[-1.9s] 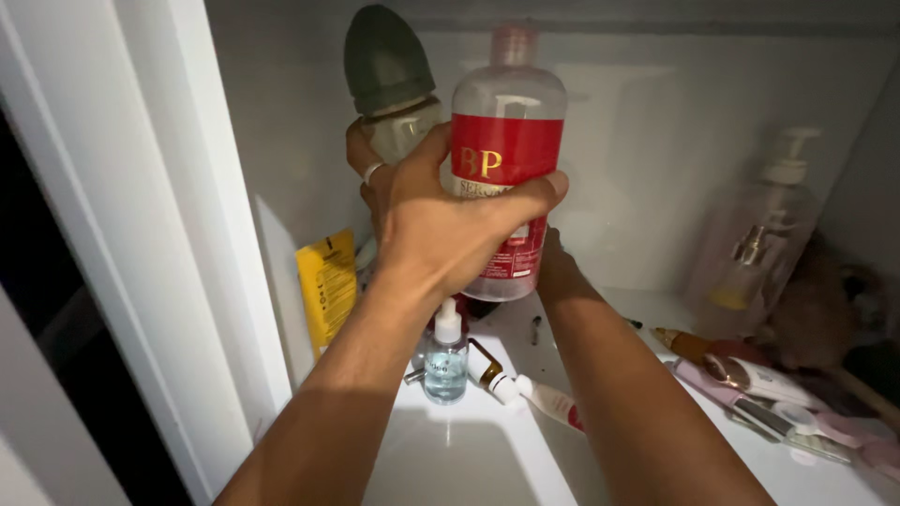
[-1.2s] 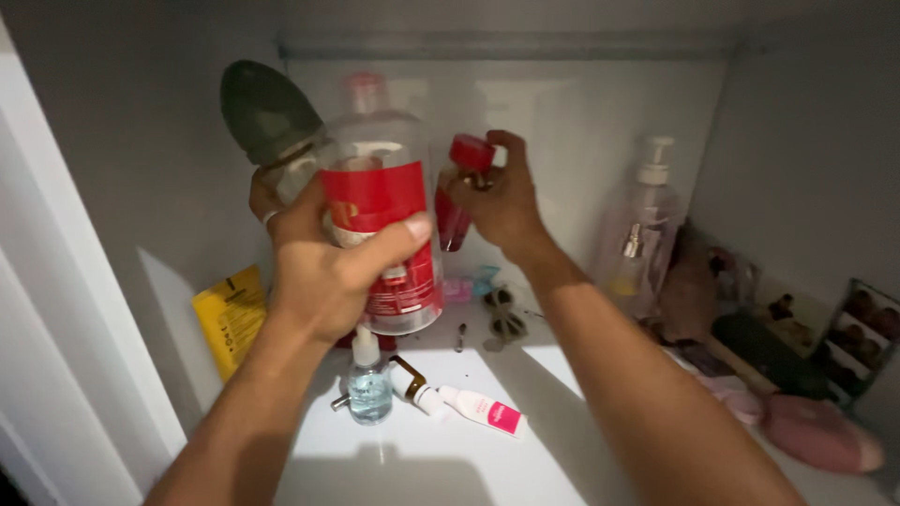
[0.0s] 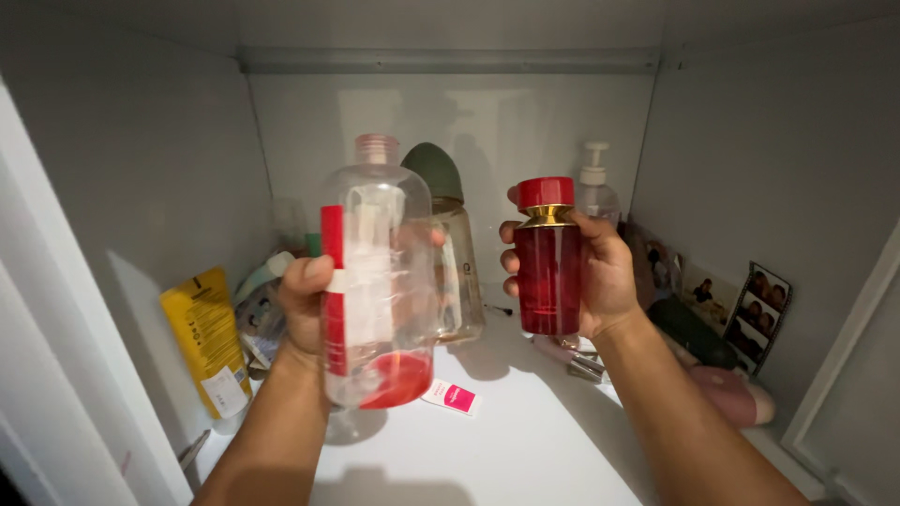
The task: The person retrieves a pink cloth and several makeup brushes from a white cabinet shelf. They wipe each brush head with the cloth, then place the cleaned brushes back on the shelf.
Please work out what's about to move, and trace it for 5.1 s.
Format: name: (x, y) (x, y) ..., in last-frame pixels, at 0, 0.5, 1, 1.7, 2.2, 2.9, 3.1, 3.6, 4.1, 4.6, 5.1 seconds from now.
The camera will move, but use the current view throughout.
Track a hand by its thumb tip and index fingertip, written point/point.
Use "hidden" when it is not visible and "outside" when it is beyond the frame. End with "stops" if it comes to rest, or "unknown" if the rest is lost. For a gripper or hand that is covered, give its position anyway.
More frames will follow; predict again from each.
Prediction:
baby bottle with green cap: (444, 242) (366, 212) (341, 216) (370, 233) (356, 233) (283, 406) (280, 484) outside outside (462, 497) (451, 466)
clear bottle with red label: (377, 277) (434, 263) (439, 257) (468, 277) (473, 327) outside outside outside outside outside outside
red perfume bottle: (548, 257) (534, 252) (538, 242) (548, 254) (606, 284) (649, 463) outside outside outside (565, 501) (556, 469)
left hand: (323, 271)/(408, 217) (456, 273)/(443, 231) (478, 270)/(417, 221) (497, 307)/(428, 243) (515, 386)/(432, 275) outside/(417, 439) outside outside outside outside outside/(486, 472)
right hand: (576, 209)/(514, 196) (556, 225)/(537, 203) (540, 224)/(553, 194) (567, 224)/(552, 209) (660, 236)/(595, 223) (711, 496)/(632, 348) outside/(663, 398) outside/(606, 495) outside/(564, 480) outside/(560, 465) (534, 485)/(562, 445)

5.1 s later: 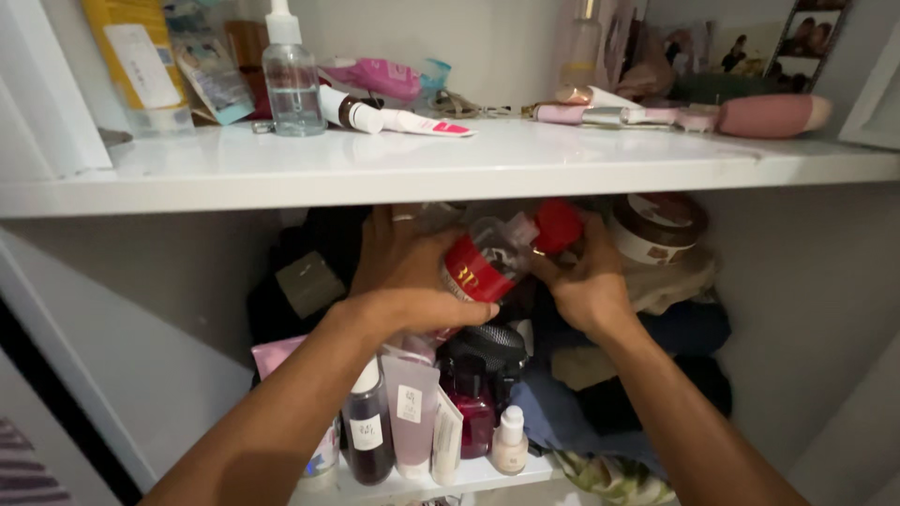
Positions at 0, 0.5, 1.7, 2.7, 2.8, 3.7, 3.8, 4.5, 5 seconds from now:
baby bottle with green cap: (426, 218) (386, 193) (361, 191) (365, 244) (367, 244) hidden hidden hidden hidden
clear bottle with red label: (481, 267) (447, 244) (429, 232) (471, 242) (469, 245) (442, 228) (442, 228) hidden hidden
red perfume bottle: (551, 236) (535, 244) (476, 267) hidden hidden hidden hidden hidden hidden
left hand: (484, 320)/(469, 233) (474, 266)/(437, 215) (467, 231)/(408, 191) (386, 258)/(360, 177) (389, 263)/(364, 181) (412, 252)/(393, 206) (414, 252)/(399, 206) (336, 202)/(335, 154) (256, 33)/(264, 25)
right hand: (526, 259)/(557, 212) (521, 257)/(539, 212) (481, 221)/(478, 196) (477, 256)/(483, 192) (470, 268)/(465, 210) (459, 270)/(465, 216) (462, 264)/(471, 211) (519, 228)/(516, 207) (483, 85)/(479, 80)

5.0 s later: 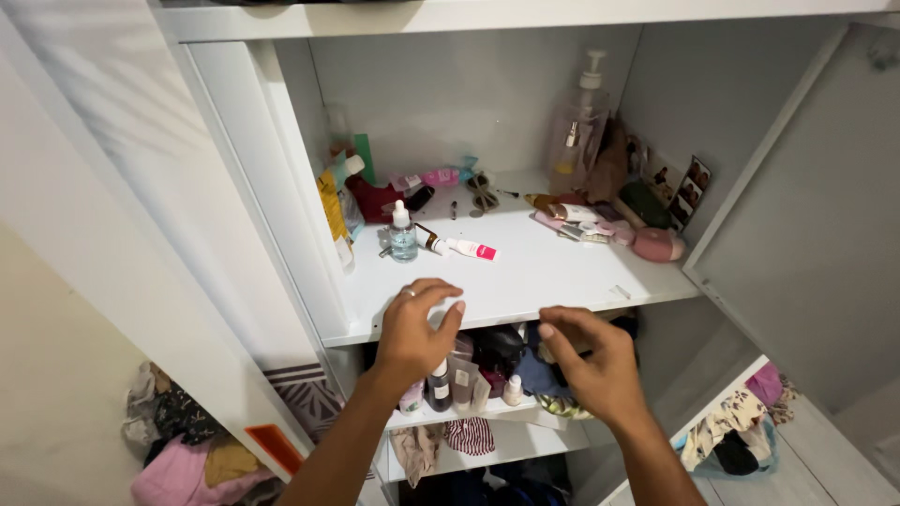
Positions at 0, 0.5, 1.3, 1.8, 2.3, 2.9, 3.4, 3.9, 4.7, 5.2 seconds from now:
pink and blue packet: (436, 177) (436, 177) (439, 213) (469, 193) (552, 291) (536, 273) (552, 272) (560, 265) (569, 240) (592, 215)
pink cloth pouch: (607, 166) (607, 166) (607, 166) (607, 166) (607, 166) (607, 166) (607, 166) (717, 170) (697, 197) (712, 197)
left hand: (458, 308)/(457, 295) (443, 288)/(434, 272) (446, 301)/(436, 285) (449, 267)/(438, 243) (534, 296)/(529, 266) (519, 298)/(524, 260) (529, 301)/(538, 271) (526, 302)/(535, 275) (528, 298)/(536, 270) (550, 291)/(550, 259)
right hand: (544, 330)/(543, 315) (476, 249)/(471, 242) (468, 214)/(462, 209) (505, 193)/(489, 183) (578, 309)/(554, 280) (599, 300)/(596, 273) (681, 232)/(670, 216) (659, 201)/(711, 157) (708, 217)/(695, 213) (737, 234)/(729, 229)

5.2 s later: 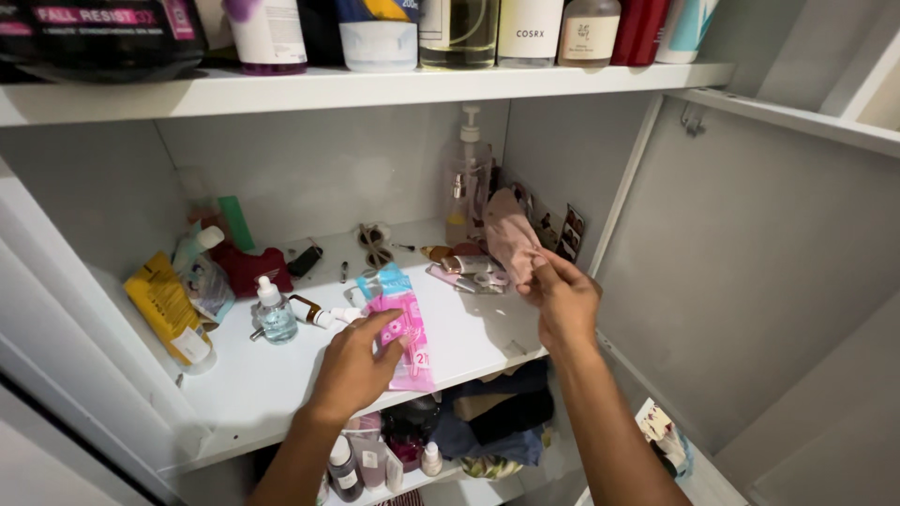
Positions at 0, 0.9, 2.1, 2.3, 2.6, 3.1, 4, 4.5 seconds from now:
pink and blue packet: (399, 327) (360, 372) stops
pink cloth pouch: (512, 239) (415, 258) (335, 292) (337, 296) (341, 299) (374, 313) (379, 319) (345, 310)
mauve makeup brush with light tip: hidden (404, 183) (480, 247) (450, 319) (436, 325) hidden hidden (446, 330)
small bunch of mauve makeup brushes: hidden hidden hidden hidden hidden hidden (401, 308) (472, 280)
left hand: (403, 340)/(398, 308) (421, 276)/(418, 267) (293, 338)/(296, 298) (288, 343)/(299, 302) (294, 344)/(307, 305) (313, 354)/(344, 303) (327, 350)/(350, 307) (303, 342)/(314, 303)
right hand: (538, 257)/(534, 250) (443, 327)/(442, 323) (530, 263)/(521, 251) (474, 339)/(458, 320) (438, 365)/(439, 329) (406, 326)/(395, 305) (416, 318)/(401, 298) (517, 279)/(515, 262)

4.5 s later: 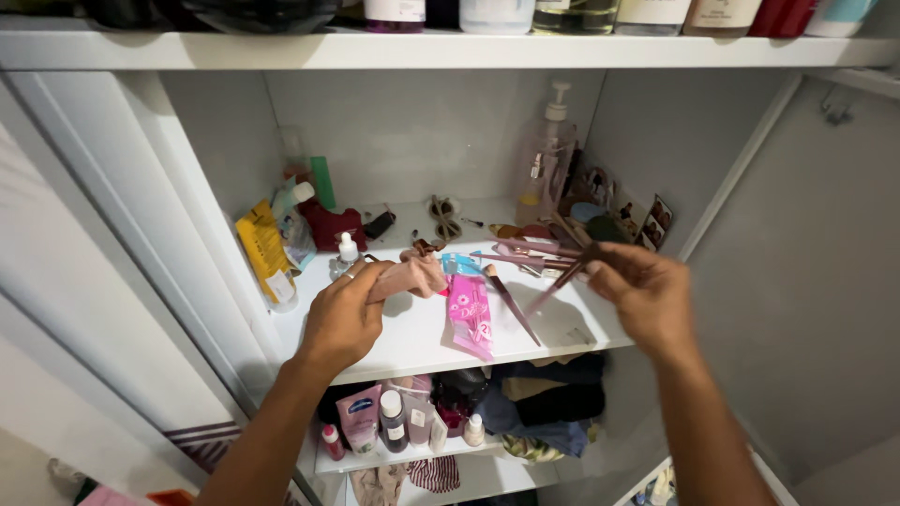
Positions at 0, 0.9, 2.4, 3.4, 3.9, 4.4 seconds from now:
pink cloth pouch: (409, 277) (418, 275) (490, 302) (481, 289) (452, 287) (418, 262)
small bunch of mauve makeup brushes: (541, 261) (533, 197) hidden hidden (526, 301) (526, 301)
left hand: (374, 299)/(388, 264) (388, 296)/(399, 268) (450, 315)/(483, 279) (451, 272)/(452, 274) (421, 262)/(421, 268) (382, 248)/(385, 255)
right hand: (592, 265)/(591, 248) (551, 215)/(554, 192) (511, 321)/(507, 290) (494, 289)/(486, 276) (551, 269)/(546, 256) (544, 277)/(541, 263)

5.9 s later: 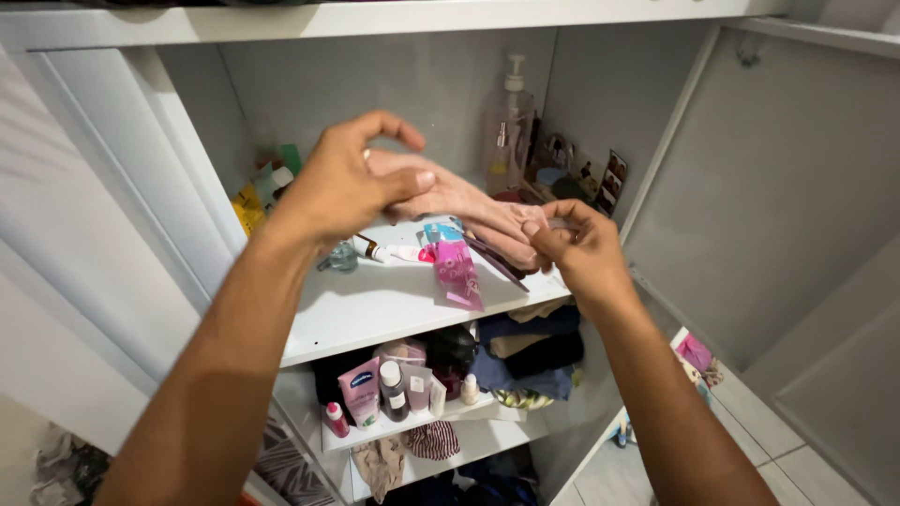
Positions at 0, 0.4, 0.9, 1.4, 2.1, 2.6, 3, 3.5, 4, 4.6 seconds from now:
pink cloth pouch: (461, 205) (484, 293) (555, 270) (589, 296) (594, 241) (553, 211) (536, 290) (544, 295) (544, 302) (553, 325)
left hand: (425, 177)/(421, 157) (499, 173)/(503, 189) (538, 248)/(522, 242) (585, 233)/(575, 221) (610, 278)/(600, 210) (554, 256)/(531, 255) (520, 280)/(506, 246) (516, 280)/(523, 275) (509, 270)/(527, 263) (539, 303)/(541, 253)
right hand: (528, 224)/(540, 209) (482, 223)/(497, 200) (599, 202)/(587, 206) (643, 214)/(636, 217) (626, 173)/(635, 167) (609, 192)/(633, 166) (562, 290)/(553, 288) (583, 275)/(572, 294) (609, 276)/(594, 289) (586, 274)/(580, 285)

